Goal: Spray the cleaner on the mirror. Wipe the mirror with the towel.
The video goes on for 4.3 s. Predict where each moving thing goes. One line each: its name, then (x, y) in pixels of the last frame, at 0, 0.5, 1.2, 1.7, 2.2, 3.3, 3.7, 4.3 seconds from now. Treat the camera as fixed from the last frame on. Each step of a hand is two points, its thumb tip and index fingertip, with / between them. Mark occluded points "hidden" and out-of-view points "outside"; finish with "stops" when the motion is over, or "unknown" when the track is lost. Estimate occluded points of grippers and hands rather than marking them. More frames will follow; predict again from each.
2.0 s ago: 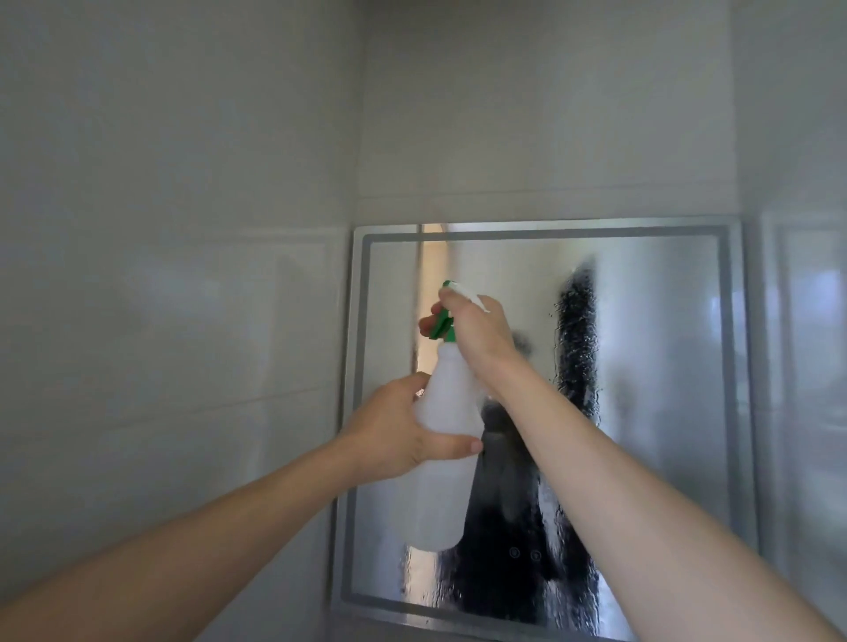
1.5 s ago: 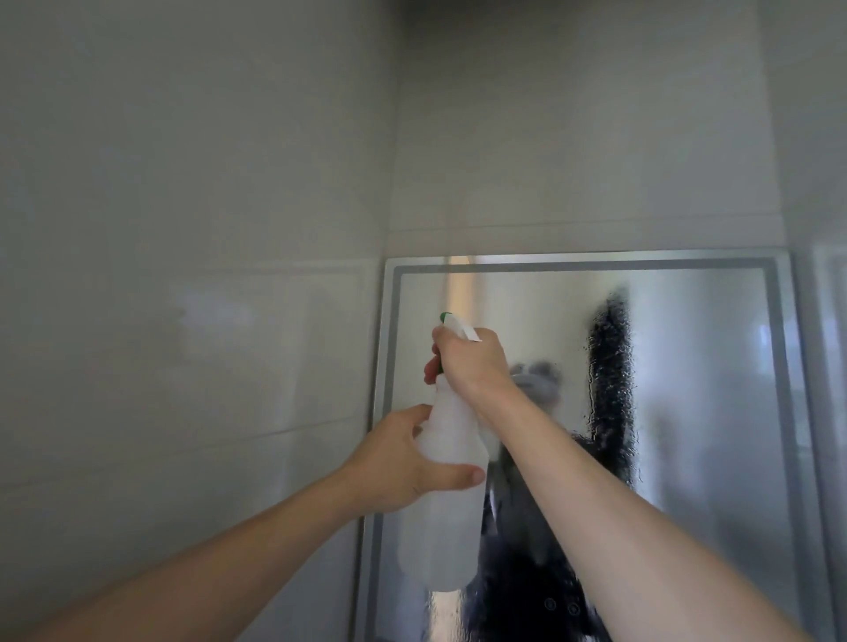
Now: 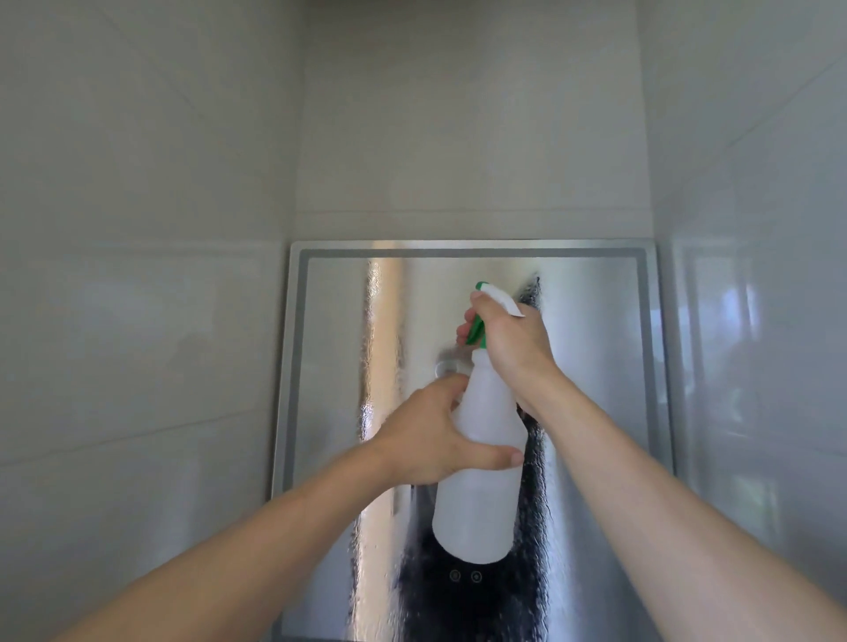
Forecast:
large white spray bottle with green trigger: (484, 443) (510, 458) (599, 532) (647, 628) outside outside outside outside
left hand: (520, 459)/(489, 415) (544, 479)/(525, 422) (654, 558)/(613, 485) (678, 628)/(666, 598) outside outside outside outside
right hand: (470, 295)/(464, 319) (502, 320)/(495, 338) (577, 385)/(574, 405) (614, 468)/(616, 497) (668, 580)/(678, 623) outside outside outside

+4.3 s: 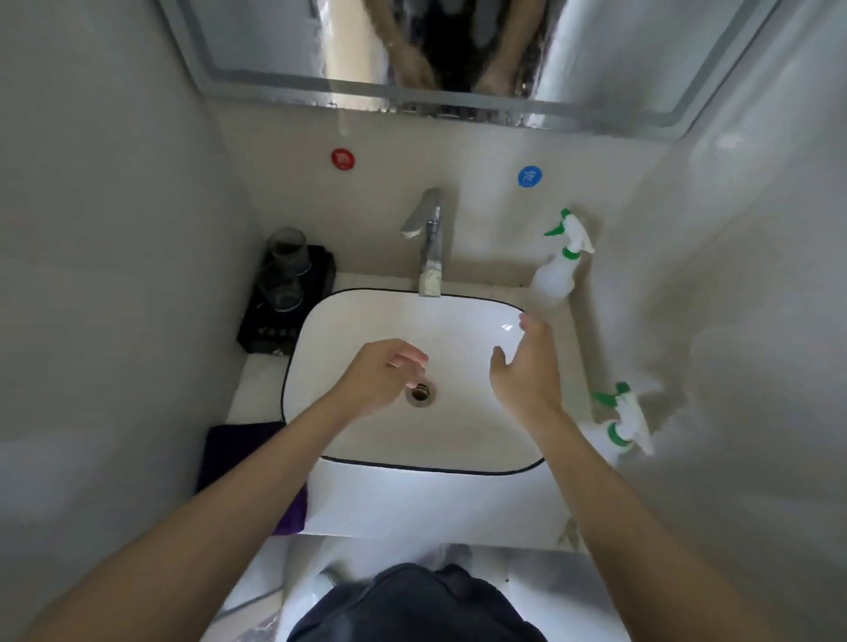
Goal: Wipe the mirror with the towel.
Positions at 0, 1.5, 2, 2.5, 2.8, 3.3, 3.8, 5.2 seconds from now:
purple towel: (245, 466) (250, 473) (225, 495) (235, 501) (230, 416) (354, 377) (380, 287) (538, 221)
left hand: (412, 368)/(425, 366) (235, 533)/(222, 496) (209, 537)/(218, 512) (231, 511)/(240, 514) (252, 454)/(269, 450) (321, 319)/(329, 309) (380, 150)/(377, 140) outside
right hand: (498, 349)/(521, 318) (291, 516)/(295, 497) (241, 489)/(234, 488) (239, 435)/(229, 438) (253, 358)/(245, 357) (361, 328)/(363, 326) (408, 329)/(406, 327) (681, 42)/(658, 86)

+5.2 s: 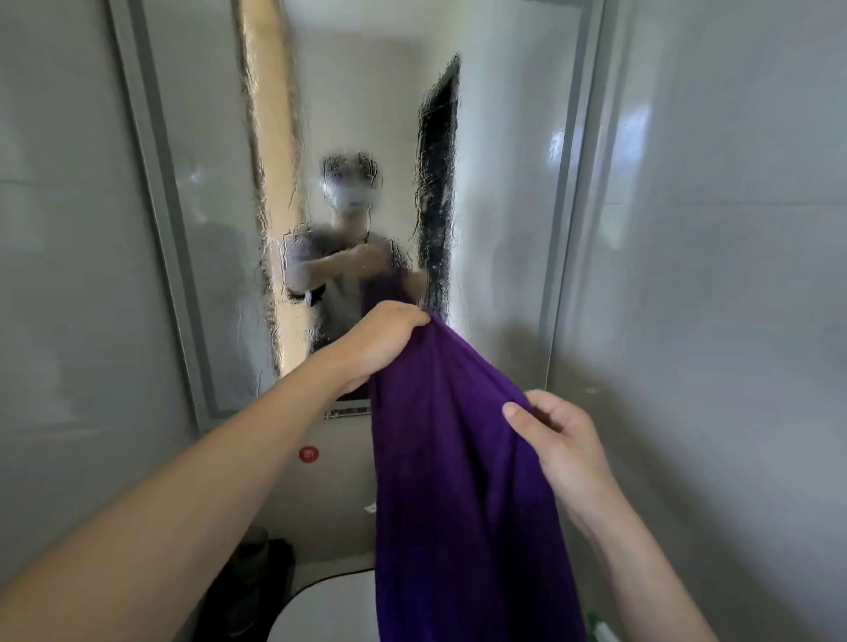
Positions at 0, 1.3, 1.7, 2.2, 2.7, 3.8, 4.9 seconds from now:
purple towel: (463, 496) (443, 373) (461, 398) (455, 375) (491, 382) (496, 306) (553, 211)
left hand: (422, 321)/(429, 334) (454, 236)/(474, 247) (401, 270)/(423, 274) (418, 259)/(438, 275) (433, 268)/(452, 251) (466, 229)/(490, 215) (460, 151)/(474, 99)
right hand: (498, 403)/(497, 419) (463, 337)/(459, 325) (475, 324)/(487, 345) (487, 274)/(493, 286) (488, 317)/(509, 322) (523, 276)/(535, 280) (566, 130)/(589, 75)

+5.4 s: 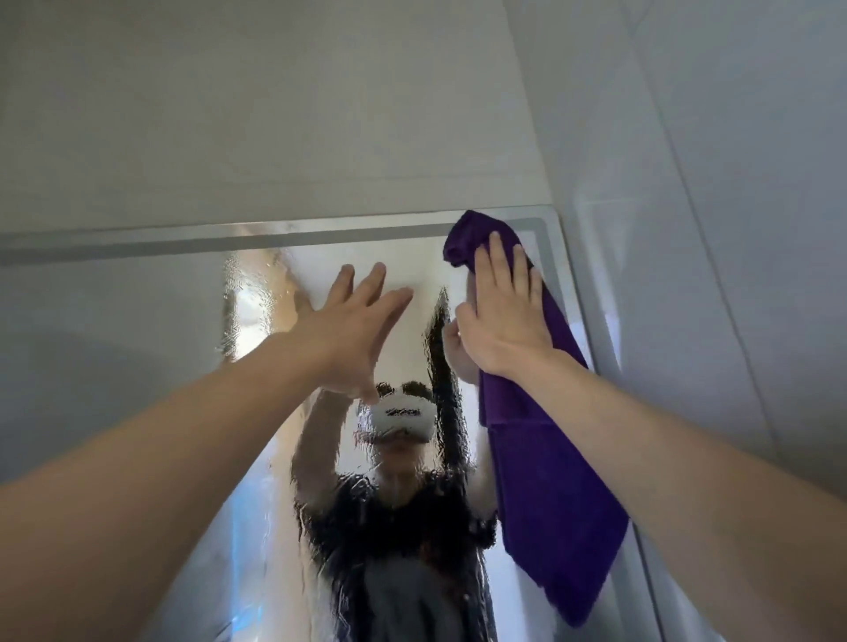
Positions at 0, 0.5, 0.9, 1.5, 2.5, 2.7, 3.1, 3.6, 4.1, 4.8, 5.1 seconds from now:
purple towel: (540, 443) (522, 510) (541, 427) (464, 437) (393, 411) (322, 469) (459, 506) (469, 387) (288, 445) (259, 436) (154, 534)
left hand: (375, 404)/(402, 282) (378, 406)/(392, 275) (382, 405)/(387, 270) (379, 407)/(381, 288) (266, 395)/(231, 257) (235, 409)/(214, 276) (236, 408)/(219, 269) (238, 409)/(219, 272) (233, 394)/(178, 246) (95, 438)/(66, 300) (89, 445)/(77, 310)
right hand: (468, 303)/(483, 246) (470, 415)/(435, 343) (536, 308)/(547, 247) (418, 340)/(405, 278) (344, 293)/(336, 227) (258, 369)/(240, 295) (428, 401)/(407, 350) (443, 259)/(455, 211) (214, 323)/(198, 262) (187, 297)/(196, 238) (86, 445)/(97, 367)

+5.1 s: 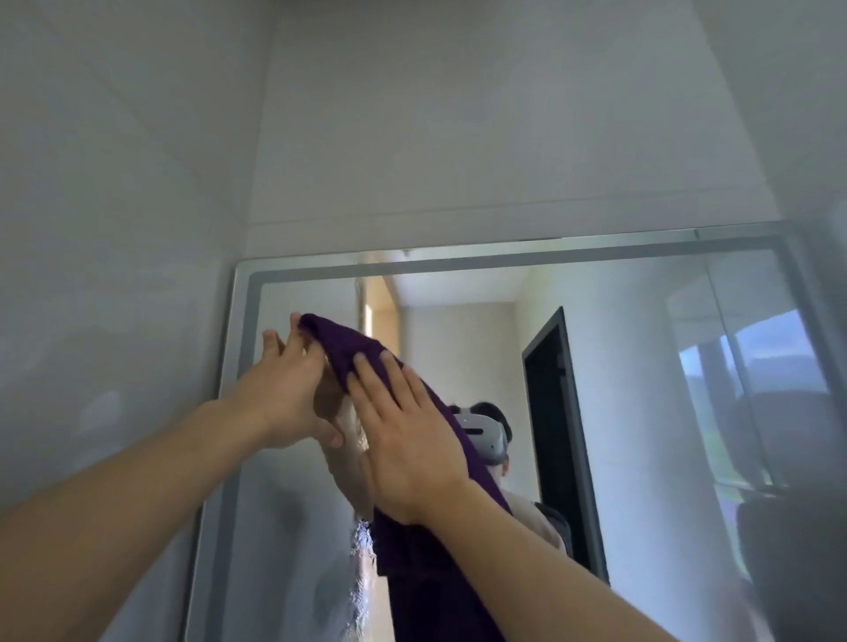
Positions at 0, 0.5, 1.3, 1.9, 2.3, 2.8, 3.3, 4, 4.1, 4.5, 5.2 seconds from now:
purple towel: (417, 536) (560, 498) (409, 463) (336, 554) (480, 500) (366, 443) (332, 468) (277, 556) (278, 605) outside outside
left hand: (348, 445)/(330, 322) (350, 436)/(323, 314) (298, 460)/(254, 332) (295, 465)/(266, 350) (296, 461)/(250, 334) (292, 461)/(254, 336) (285, 449)/(254, 337) (202, 367)/(217, 350) (212, 379)/(244, 335) (230, 452)/(285, 384) (227, 480)/(283, 397)
right hand: (358, 445)/(353, 374) (479, 372)/(462, 313) (350, 339)/(332, 296) (279, 458)/(271, 390) (402, 386)/(376, 334) (284, 302)/(270, 256) (260, 338)/(241, 318) (207, 425)/(209, 359) (202, 471)/(205, 396) (279, 620)/(254, 538) (249, 580)/(271, 489)

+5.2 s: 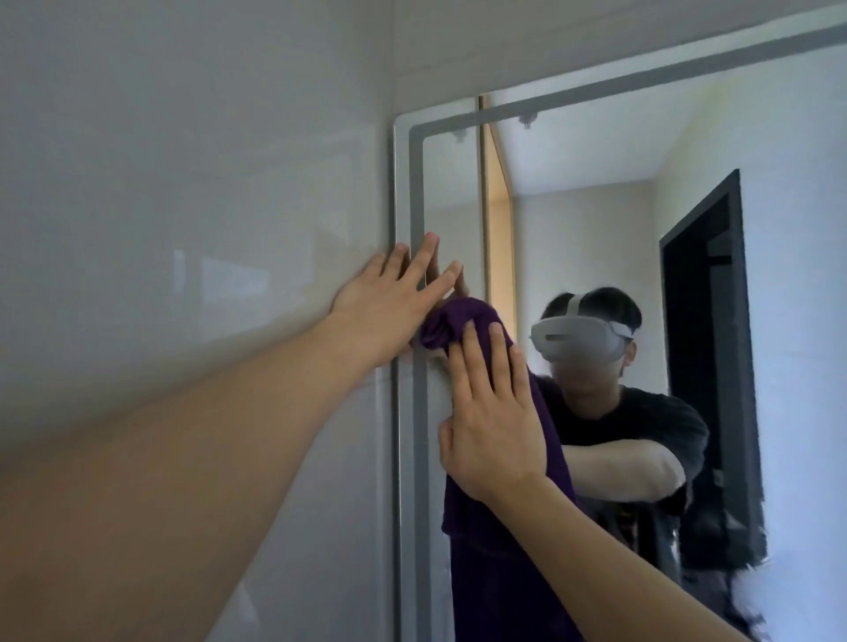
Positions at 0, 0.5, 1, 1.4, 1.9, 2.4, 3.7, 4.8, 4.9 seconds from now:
purple towel: (492, 536) (532, 605) (842, 554) outside outside outside outside outside outside
left hand: (411, 331)/(457, 252) (407, 350)/(457, 252) (410, 343)/(455, 257) (466, 326)/(476, 254) outside outside outside outside outside
right hand: (444, 410)/(456, 336) (444, 503)/(412, 434) (792, 402)/(778, 310) outside outside outside outside outside outside

